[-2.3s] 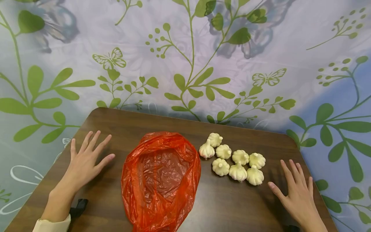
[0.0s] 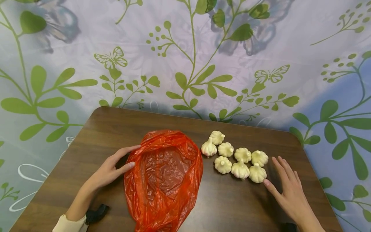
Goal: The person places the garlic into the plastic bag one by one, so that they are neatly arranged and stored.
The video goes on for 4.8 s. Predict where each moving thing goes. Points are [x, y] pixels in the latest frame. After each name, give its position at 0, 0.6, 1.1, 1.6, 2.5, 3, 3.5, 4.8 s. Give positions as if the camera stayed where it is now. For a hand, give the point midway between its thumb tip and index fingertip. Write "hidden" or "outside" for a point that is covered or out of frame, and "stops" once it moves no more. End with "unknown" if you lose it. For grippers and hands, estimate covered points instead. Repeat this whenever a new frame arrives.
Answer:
white garlic bulb: [257, 173] [257, 173] [257, 173] [256, 175] [264, 172] [266, 162] [254, 159] [201, 155]
right hand: [272, 170] [269, 169] [261, 174] [259, 177] [270, 175] [271, 163] [258, 161] [204, 157]

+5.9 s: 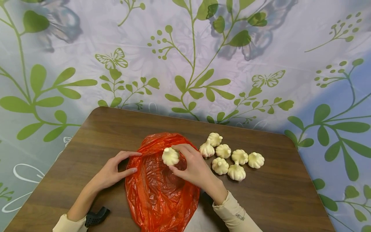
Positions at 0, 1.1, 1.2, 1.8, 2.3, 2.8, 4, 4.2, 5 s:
white garlic bulb: [170, 157] [155, 161] [155, 161] [155, 165] stops
right hand: [173, 158] [157, 163] [157, 162] [156, 166] [161, 163] [168, 162] [197, 154] [202, 153] [228, 152]

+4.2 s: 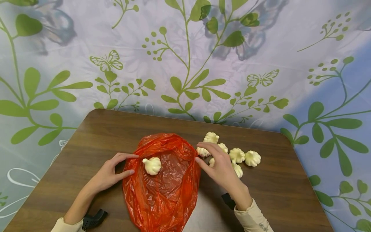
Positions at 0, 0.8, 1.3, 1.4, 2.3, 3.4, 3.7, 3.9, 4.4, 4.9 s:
white garlic bulb: [252, 159] [252, 159] [252, 159] [252, 159] [252, 159] [252, 159] [253, 159] [255, 156] [258, 152] [253, 149]
right hand: [199, 153] [224, 151] [242, 151] [246, 150] [266, 152] [255, 158] [255, 159] [258, 156] [261, 153] [257, 149]

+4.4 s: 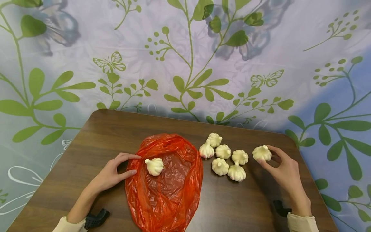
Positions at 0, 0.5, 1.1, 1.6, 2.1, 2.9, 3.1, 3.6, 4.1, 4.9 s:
white garlic bulb: [262, 154] [257, 151] [242, 150] [223, 151] [209, 154] [199, 159] [196, 160] [187, 164] [170, 171] [157, 183]
right hand: [265, 154] [260, 151] [245, 150] [226, 152] [211, 155] [199, 160] [196, 160] [187, 165] [170, 172] [157, 183]

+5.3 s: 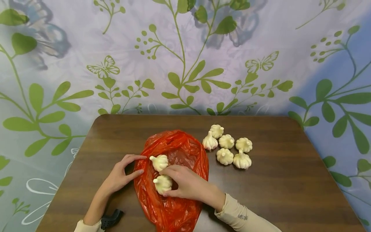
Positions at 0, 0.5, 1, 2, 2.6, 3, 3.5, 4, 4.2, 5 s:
right hand: [163, 184] [163, 186] [168, 184] [200, 162] [219, 156] [229, 153] [242, 147] [251, 142] stops

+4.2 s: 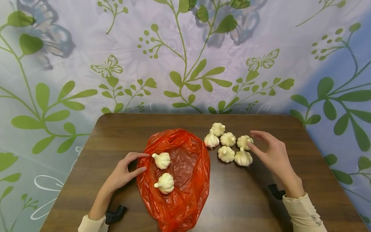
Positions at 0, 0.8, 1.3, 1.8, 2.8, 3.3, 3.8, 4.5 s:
right hand: [253, 139] [252, 140] [250, 140] [249, 142] [250, 140] [253, 137] [252, 137] [246, 139]

